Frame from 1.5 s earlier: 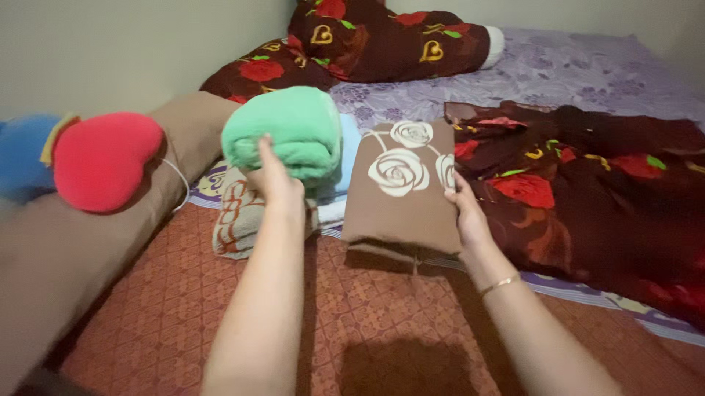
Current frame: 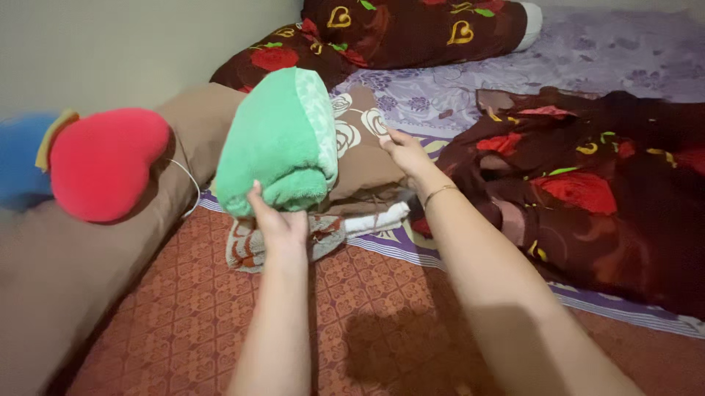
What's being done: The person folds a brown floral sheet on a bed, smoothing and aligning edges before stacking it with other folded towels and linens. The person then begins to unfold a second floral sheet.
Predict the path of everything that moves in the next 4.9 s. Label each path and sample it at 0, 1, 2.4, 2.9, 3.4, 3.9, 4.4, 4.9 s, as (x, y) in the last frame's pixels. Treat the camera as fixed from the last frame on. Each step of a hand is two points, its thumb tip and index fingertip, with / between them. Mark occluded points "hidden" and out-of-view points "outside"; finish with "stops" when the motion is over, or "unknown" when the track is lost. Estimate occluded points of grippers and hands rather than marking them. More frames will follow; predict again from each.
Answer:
folded green towel: (275, 143) (230, 104) (278, 171) (277, 174) (281, 178) (270, 186) stops
folded brown sheet with white roses: (363, 154) (363, 131) (361, 150) (367, 161) stops
maroon sheet with red roses: (573, 192) (573, 192) (573, 192) (573, 192) (573, 192) (703, 225) outside outside
left hand: (256, 181)/(270, 168) (260, 156)/(225, 156) (319, 181)/(312, 146) (316, 187)/(305, 157) (331, 189)/(319, 161) (326, 176)/(311, 150) (528, 296)/(542, 234) outside/(678, 395)
right hand: (383, 143)/(379, 131) (287, 133)/(309, 94) (374, 164)/(361, 137) (355, 174)/(334, 159) (359, 196)/(351, 172) (503, 258)/(526, 207) (589, 311)/(598, 276) outside/(647, 379)

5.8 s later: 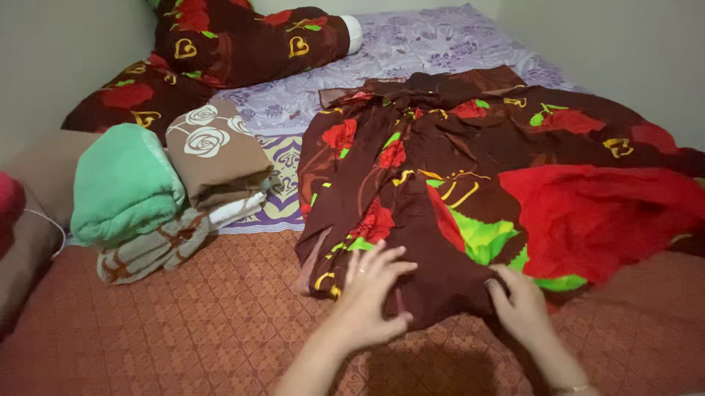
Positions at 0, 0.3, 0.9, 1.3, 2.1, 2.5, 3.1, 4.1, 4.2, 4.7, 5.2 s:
maroon sheet with red roses: (485, 192) (486, 193) (503, 183) (490, 218) (478, 209) (469, 211) (454, 210) (458, 196) (455, 197) (450, 214) (450, 219)
left hand: (402, 323)/(405, 265) (396, 342)/(397, 267) (272, 214)/(285, 187) (266, 279)/(265, 234) (349, 231)/(365, 212) (298, 220)/(304, 192) (438, 279)/(437, 219) (355, 199)/(371, 171) (364, 199)/(380, 173) (352, 260)/(379, 241) (531, 383)/(550, 356)
right hand: (491, 283)/(491, 272) (468, 317)/(474, 284) (484, 283)/(482, 248) (474, 365)/(454, 304) (505, 322)/(511, 260) (549, 280)/(548, 255) (499, 288)/(492, 262) (651, 274)/(655, 260) (634, 258)/(634, 245) (559, 324)/(537, 309) (689, 234)/outside

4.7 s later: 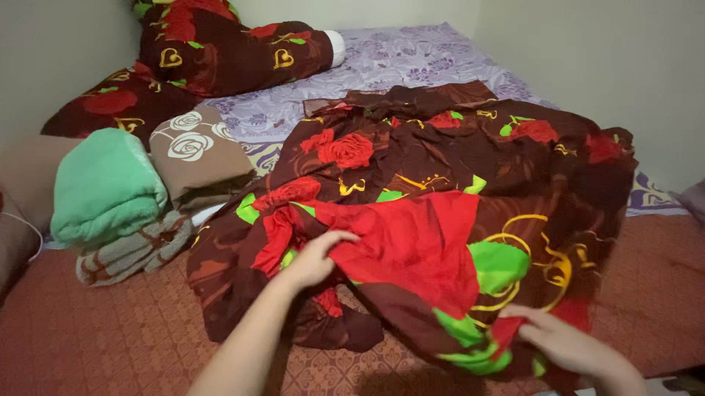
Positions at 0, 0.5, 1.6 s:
left hand: (332, 260)/(358, 240) (492, 373)/(511, 348) (333, 277)/(323, 254)
right hand: (528, 321)/(508, 307) (640, 235)/(654, 214) (492, 275)/(459, 241)

